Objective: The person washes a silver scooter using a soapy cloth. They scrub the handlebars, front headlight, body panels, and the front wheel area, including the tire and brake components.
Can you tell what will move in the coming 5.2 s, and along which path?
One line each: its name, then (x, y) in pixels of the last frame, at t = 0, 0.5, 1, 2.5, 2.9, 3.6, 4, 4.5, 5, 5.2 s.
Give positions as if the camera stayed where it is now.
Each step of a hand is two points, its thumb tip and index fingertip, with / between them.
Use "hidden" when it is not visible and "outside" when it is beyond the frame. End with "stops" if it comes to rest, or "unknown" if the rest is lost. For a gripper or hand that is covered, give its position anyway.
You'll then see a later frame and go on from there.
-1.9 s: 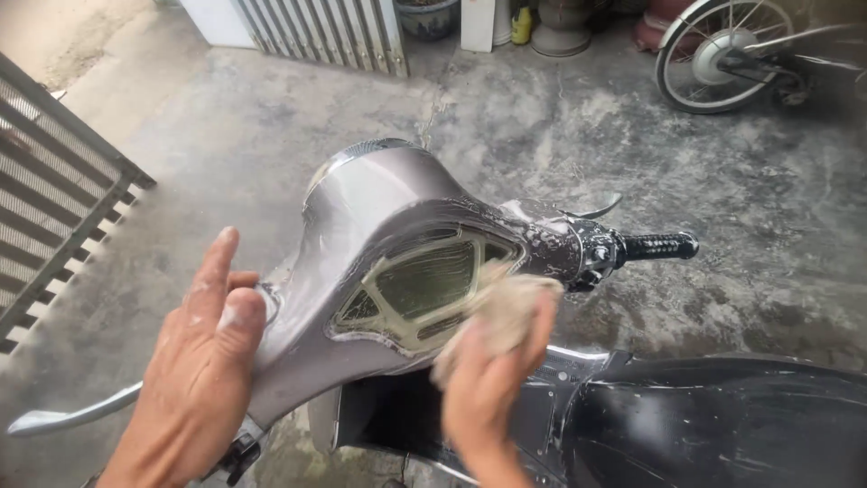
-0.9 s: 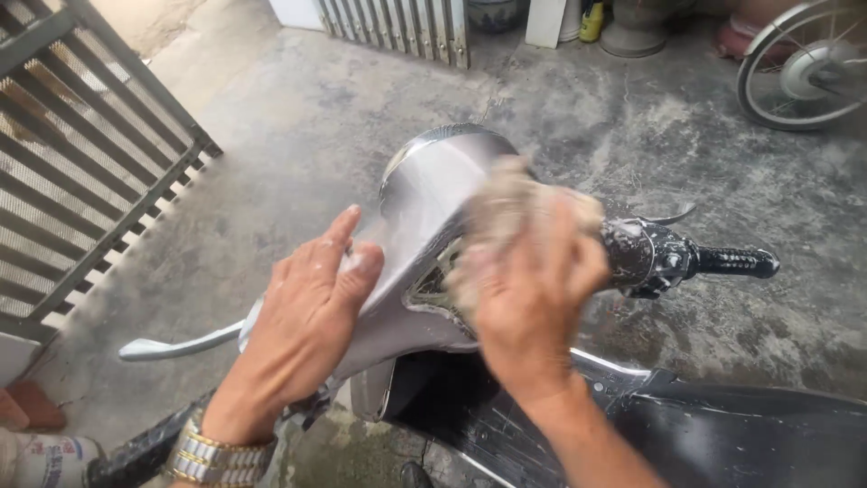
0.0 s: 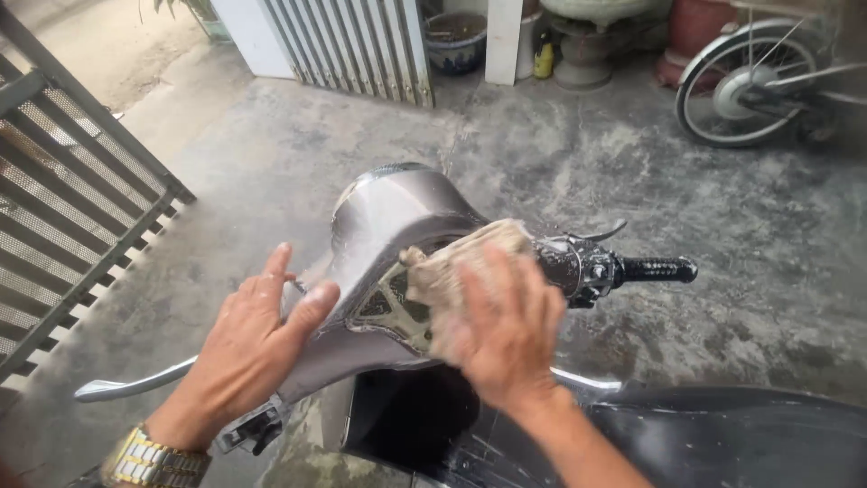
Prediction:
beige soapy cloth: (467, 271) (482, 246) (399, 312) (269, 311) (360, 333) (273, 312) (270, 274) (395, 166) (393, 134) (409, 136)
silver scooter handlebar with headlight: (406, 264) (407, 269) (356, 349) (324, 458) (330, 402) (268, 369) (286, 317) (297, 294) (312, 289) (318, 285)
left hand: (336, 296)/(290, 250) (308, 339)/(291, 295) (297, 457)/(270, 403) (270, 429)/(245, 302) (376, 321)/(404, 240) (217, 349)/(322, 287) (250, 276)/(282, 255) (372, 159)/(421, 150) (376, 131)/(416, 119) (399, 124)/(419, 131)
right hand: (464, 292)/(483, 255) (461, 289)/(472, 238) (387, 338)/(392, 267) (256, 368)/(277, 259) (287, 456)/(420, 281) (254, 410)/(366, 334) (246, 334)/(343, 269) (252, 324)/(352, 253) (263, 334)/(356, 256) (266, 325)/(366, 261)

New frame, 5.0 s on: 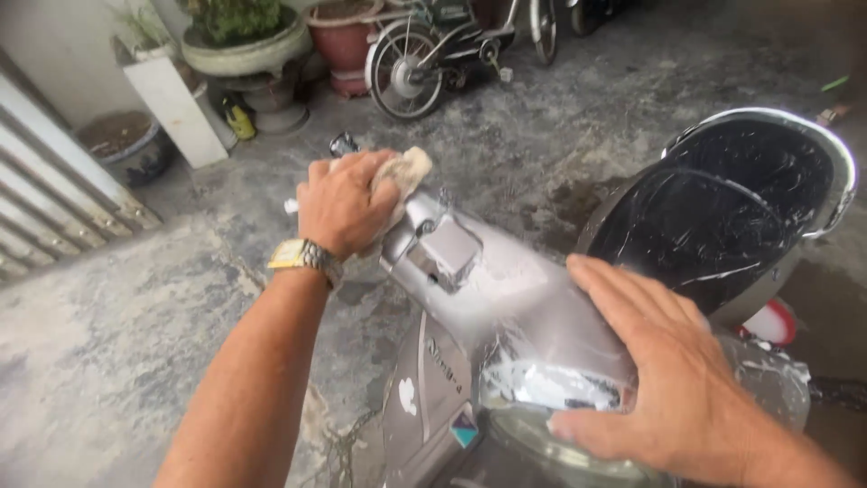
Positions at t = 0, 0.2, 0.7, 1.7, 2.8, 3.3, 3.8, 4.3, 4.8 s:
beige soapy cloth: (397, 183) (406, 178) (511, 306) (497, 481) (756, 382) (760, 422) (779, 403) (620, 332) (565, 314)
silver scooter handlebar with headlight: (562, 332) (553, 329) (565, 351) (561, 355) (676, 375) (673, 377) (691, 390) (694, 395) (663, 370)
left hand: (393, 187)/(399, 159) (402, 168)/(399, 171) (487, 325)/(494, 287) outside/(456, 443) (779, 424)/(693, 291) (663, 378)/(660, 305) (674, 377)/(669, 305) (673, 353)/(548, 251) (506, 371)/(494, 296)
right hand: (561, 428)/(573, 263) (553, 418)/(572, 263) (565, 434)/(583, 263) (570, 381)/(617, 248) (763, 400)/(785, 330) (767, 439)/(754, 402) (798, 409)/(784, 375) (616, 341)/(565, 286) (525, 473)/(515, 436)

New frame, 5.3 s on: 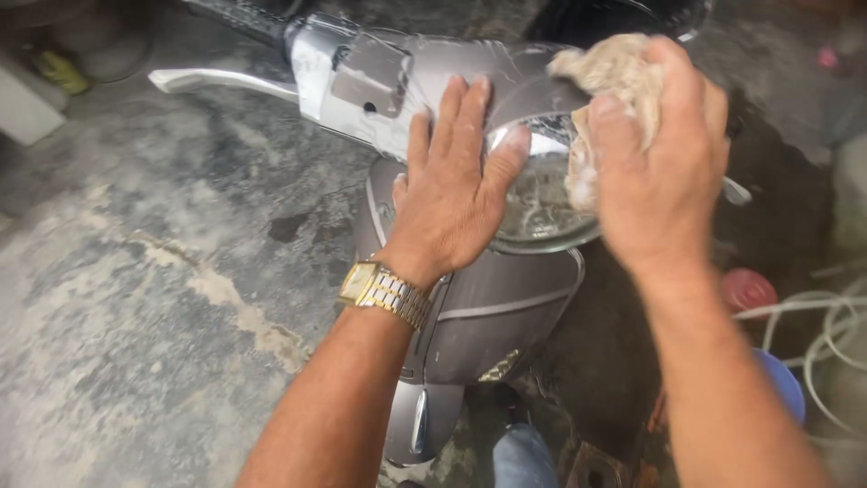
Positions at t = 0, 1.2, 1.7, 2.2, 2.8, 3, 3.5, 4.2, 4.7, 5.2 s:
beige soapy cloth: (612, 102) (548, 173) (476, 68) (476, 54) (525, 77) (531, 51) (521, 49) (514, 62) (572, 96) (555, 82)
silver scooter handlebar with headlight: (522, 108) (522, 81) (447, 93) (449, 105) (473, 111) (468, 113) (454, 111) (461, 132) (473, 112) (474, 121)
left hand: (520, 131)/(483, 79) (434, 146)/(459, 78) (409, 158)/(403, 16) (393, 162)/(396, 8) (375, 156)/(415, 5) (379, 164)/(413, 7) (353, 152)/(399, 3) (375, 159)/(421, 14) (360, 135)/(432, 9) (366, 139)/(433, 2)
right hand: (603, 118)/(644, 53) (497, 197)/(571, 166) (442, 80)/(484, 57) (443, 81)/(490, 37) (506, 68)/(543, 35) (502, 11)/outside (493, 9)/(556, 29) (492, 26)/(556, 4) (542, 50)/(591, 44) (550, 43)/(580, 31)

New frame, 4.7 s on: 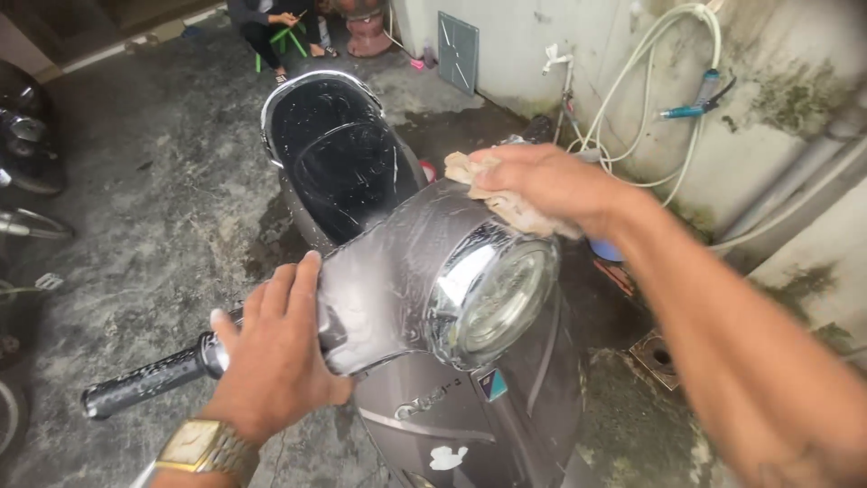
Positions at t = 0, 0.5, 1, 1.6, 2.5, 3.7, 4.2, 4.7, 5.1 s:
beige soapy cloth: (508, 194) (481, 198) (516, 235) (404, 389) hidden (477, 449) (461, 362) (512, 325) (522, 355)
left hand: (363, 389)/(314, 252) (357, 386)/(296, 249) (320, 387)/(291, 254) (339, 440)/(330, 398) (329, 456)/(352, 400) (426, 448)/(383, 423) (429, 425)/(400, 393) (442, 420)/(412, 395) (444, 423)/(411, 394)
right hand: (475, 191)/(465, 163) (466, 184)/(445, 163) (507, 223)/(494, 204) (382, 413)/(387, 379) unknown

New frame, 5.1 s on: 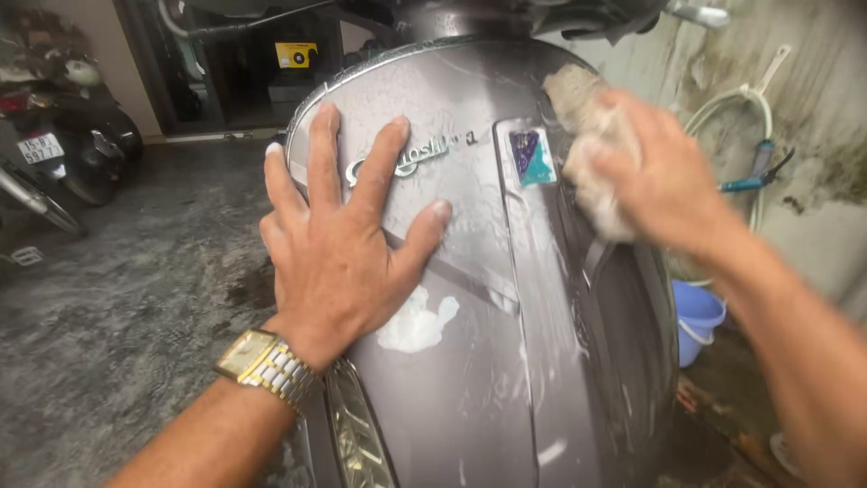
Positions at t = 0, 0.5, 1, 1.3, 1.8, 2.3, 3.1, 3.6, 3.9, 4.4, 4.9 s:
beige soapy cloth: (596, 149) (650, 281) (647, 309) (654, 376) (586, 202) (507, 100) (356, 252) (433, 200) (410, 358) (453, 217) (450, 187)
left hand: (438, 208)/(394, 116) (446, 212)/(402, 120) (444, 214)/(394, 120) (446, 217)/(395, 122) (434, 219)/(386, 127) (429, 215)/(380, 121) (135, 261)/(230, 209) (187, 350)/(298, 299) (307, 284)/(253, 239) (351, 259)/(297, 173) (372, 268)/(354, 174)
right hand: (596, 136)/(594, 91) (649, 261)/(648, 256) (656, 314)/(662, 269) (667, 380)/(675, 329) (609, 217)/(597, 201) (528, 67)/(507, 46) (329, 370)/(278, 323) (384, 312)/(355, 254) (426, 458)/(372, 412) (402, 276)/(429, 192) (409, 241)/(449, 171)

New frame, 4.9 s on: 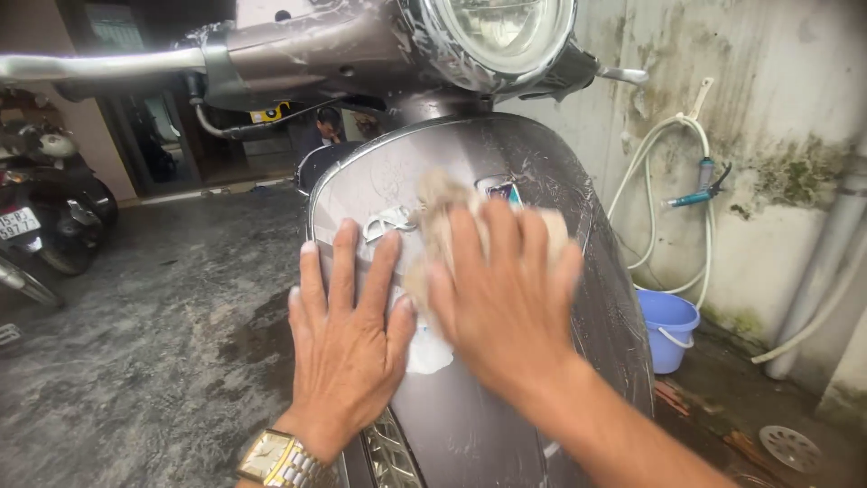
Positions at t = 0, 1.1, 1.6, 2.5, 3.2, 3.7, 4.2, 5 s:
beige soapy cloth: (467, 237) (603, 258) (655, 416) hidden (381, 333) (405, 281) (538, 445) (561, 214)
left hand: (413, 305)/(394, 235) (528, 281)/(513, 207) (533, 287)/(514, 213) (443, 317)/(361, 255) (263, 381)/(378, 361) (271, 316)/(319, 295) (443, 364)/(368, 293) (470, 355)/(369, 292)
right hand: (440, 281)/(466, 226) (605, 256)/(603, 246) (666, 393)/(663, 358) unknown

